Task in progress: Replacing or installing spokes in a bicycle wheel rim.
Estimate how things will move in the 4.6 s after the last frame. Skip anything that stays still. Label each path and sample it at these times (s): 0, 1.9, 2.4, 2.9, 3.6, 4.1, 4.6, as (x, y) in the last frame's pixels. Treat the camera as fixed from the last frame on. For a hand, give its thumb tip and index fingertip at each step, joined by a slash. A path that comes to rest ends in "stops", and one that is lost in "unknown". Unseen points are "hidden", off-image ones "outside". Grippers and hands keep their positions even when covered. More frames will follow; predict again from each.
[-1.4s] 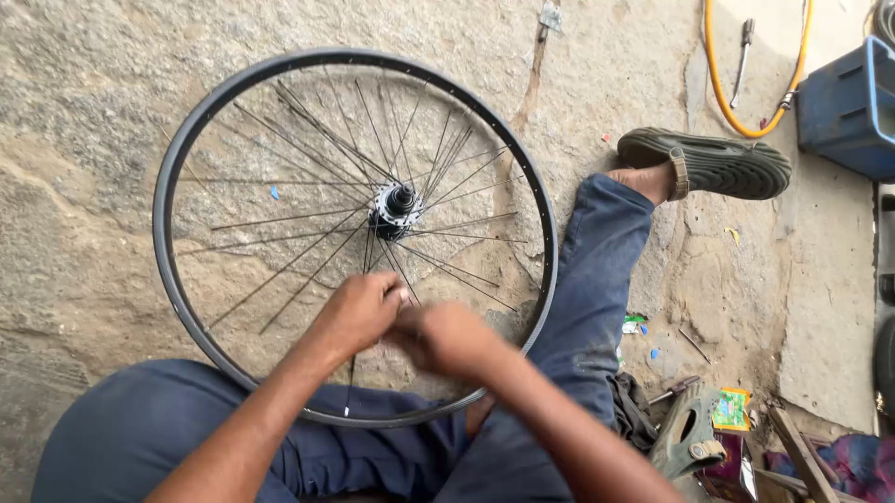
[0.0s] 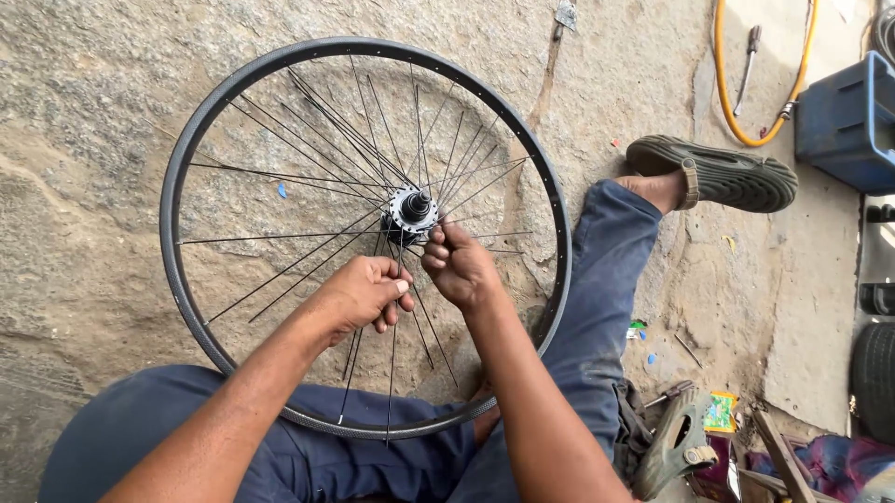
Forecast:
left hand: (404, 284)/(409, 287) (464, 345)/(472, 348) (466, 348)/(472, 352) (510, 367)/(506, 386) (505, 357)/(503, 372) stops

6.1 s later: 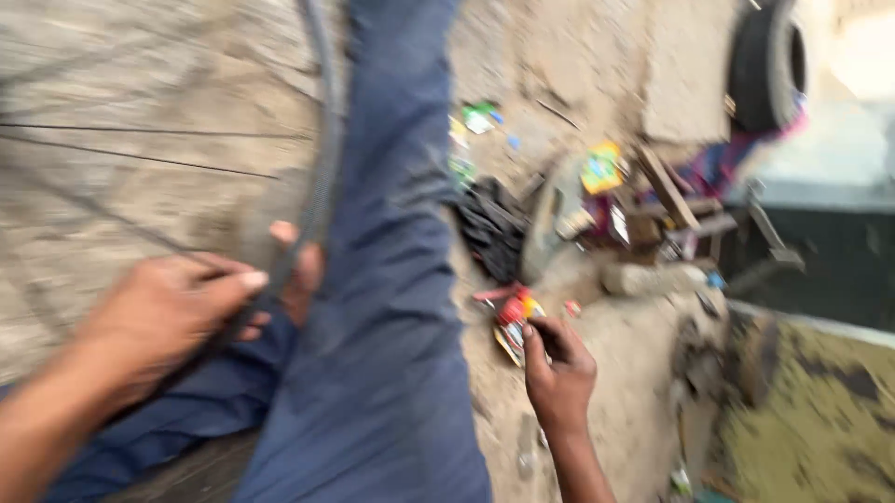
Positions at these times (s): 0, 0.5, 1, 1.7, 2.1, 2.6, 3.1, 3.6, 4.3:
black bicycle wheel with hub and spokes: (56, 70) (148, 115) (198, 140) outside outside outside outside outside outside
small silver spoke nipple: hidden hidden hidden (252, 258) (292, 183) (249, 154) (284, 161) (278, 144) (279, 149)
small silver spoke nipple: hidden hidden hidden hidden (293, 319) (318, 272) hidden hidden hidden
right hand: (529, 329)/(531, 321) (558, 388)/(560, 382) (562, 392)/(565, 388) (595, 334)/(595, 331) (304, 322)/(297, 308) (324, 271)/(331, 257) (301, 266)/(310, 253) (297, 259)/(301, 239) (293, 262)/(295, 242)

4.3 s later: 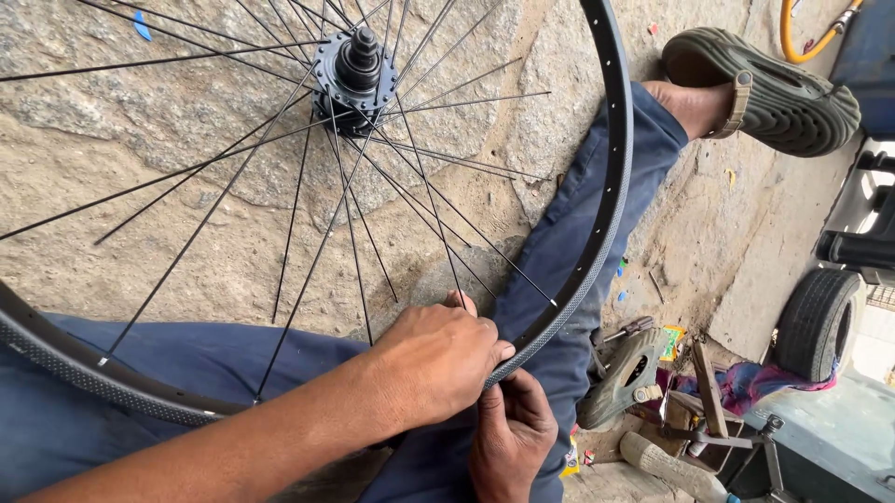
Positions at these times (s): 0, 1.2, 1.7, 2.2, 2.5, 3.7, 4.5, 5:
small silver spoke nipple: (552, 302) (557, 302) (556, 303) (553, 300) (551, 301) (549, 329) (553, 316) (552, 313)
left hand: (504, 355)/(468, 361) (489, 345)/(476, 349) (491, 349)/(477, 353) (470, 371)/(466, 362) (489, 361)/(467, 354) (486, 371)/(468, 384) (496, 363)/(466, 373) (492, 359)/(470, 355)

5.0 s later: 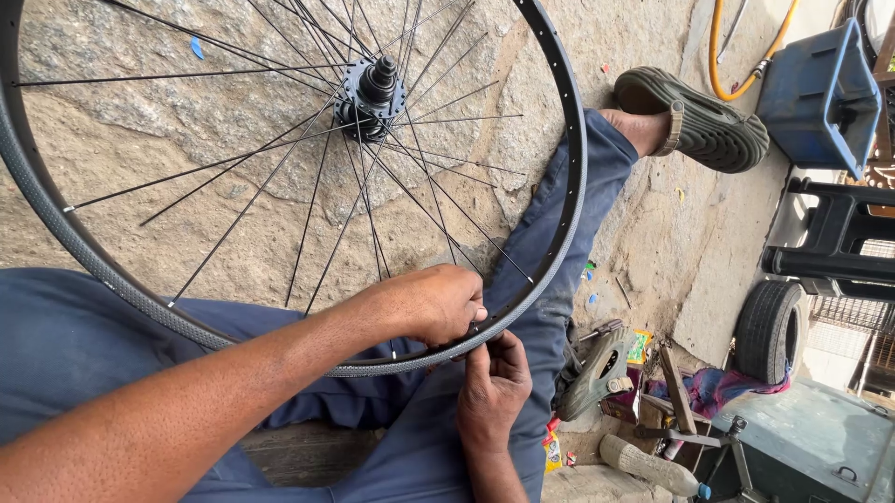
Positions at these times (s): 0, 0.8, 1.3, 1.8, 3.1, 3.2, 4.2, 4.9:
black bicycle wheel with hub and spokes: (357, 112) (354, 114) (355, 116) (353, 118) (354, 117) (357, 115) (347, 120) (348, 134)
left hand: (484, 316)/(466, 318) (484, 317)/(465, 318) (476, 321)/(467, 318) (476, 318)/(468, 325) (498, 317)/(464, 325) (498, 317)/(466, 324) (397, 274)/(395, 261) (394, 198)/(381, 216)
right hand: (478, 338)/(483, 327) (479, 339)/(480, 326) (480, 343)/(483, 331) (481, 347)/(487, 335) (479, 345)/(484, 330) (480, 345)/(485, 331) (374, 380)/(369, 348) (459, 157)/(456, 160)

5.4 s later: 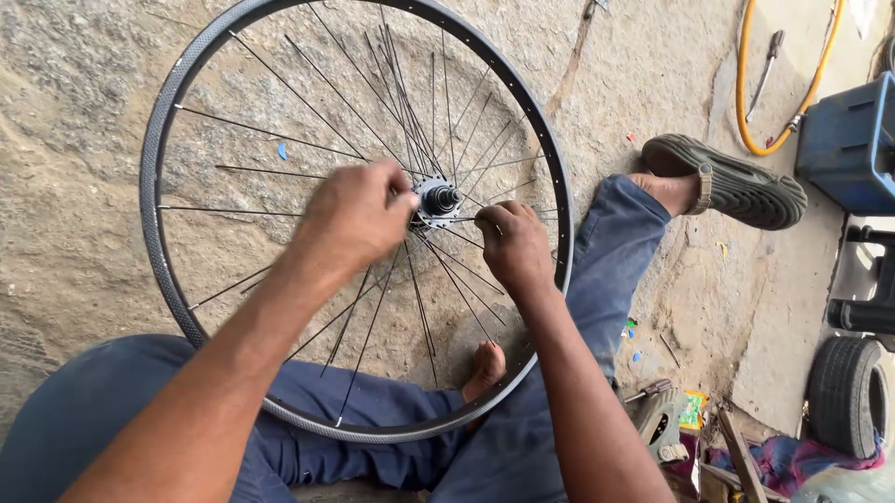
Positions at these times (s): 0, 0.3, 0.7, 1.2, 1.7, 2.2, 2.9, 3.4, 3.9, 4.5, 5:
black bicycle wheel with hub and spokes: (406, 210) (407, 209) (412, 182) (415, 188) (418, 195) (410, 190) (417, 188) (403, 190) (405, 205) (398, 221) (474, 266)
left hand: (415, 207)/(401, 203) (363, 205)/(377, 185) (363, 190)/(389, 173) (385, 220)/(383, 173) (429, 259)/(428, 264) (432, 246)/(428, 260) (425, 231)/(428, 250) (417, 247)/(420, 247) (455, 350)/(461, 345) (463, 365)/(470, 364) (496, 354)/(504, 356)
right hand: (479, 222)/(479, 216) (491, 213)/(491, 208) (493, 202)/(494, 195) (500, 217)/(497, 211) (474, 233)/(470, 213) (487, 257)/(499, 240) (463, 189)/(465, 184) (446, 294)/(457, 280) (566, 403)/(570, 385) outside outside

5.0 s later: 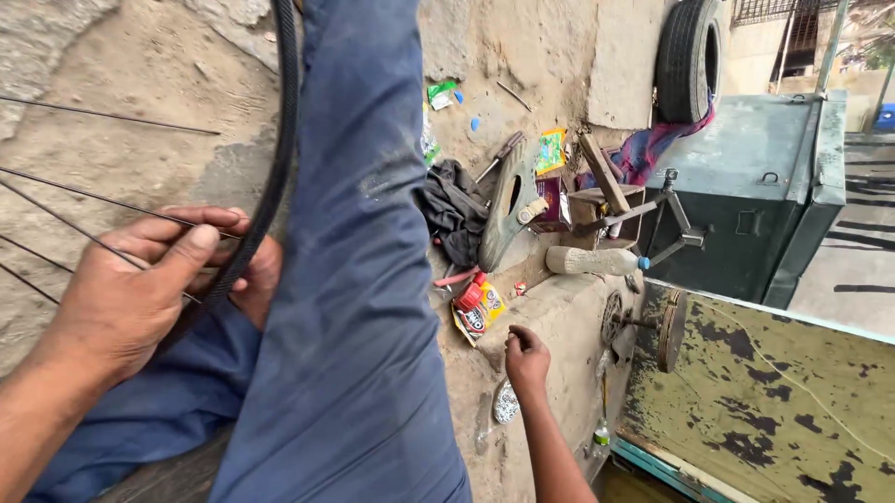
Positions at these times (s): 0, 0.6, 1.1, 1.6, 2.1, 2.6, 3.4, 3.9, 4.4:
black bicycle wheel with hub and spokes: (56, 98) outside outside outside outside outside outside outside outside
left hand: (218, 235)/(246, 229) (222, 201)/(248, 204) (236, 213)/(260, 212) (220, 203)/(245, 205) (215, 195)/(238, 201) (210, 198)/(233, 207) (202, 199)/(227, 218) (195, 202)/(225, 226) (195, 215)/(221, 226)

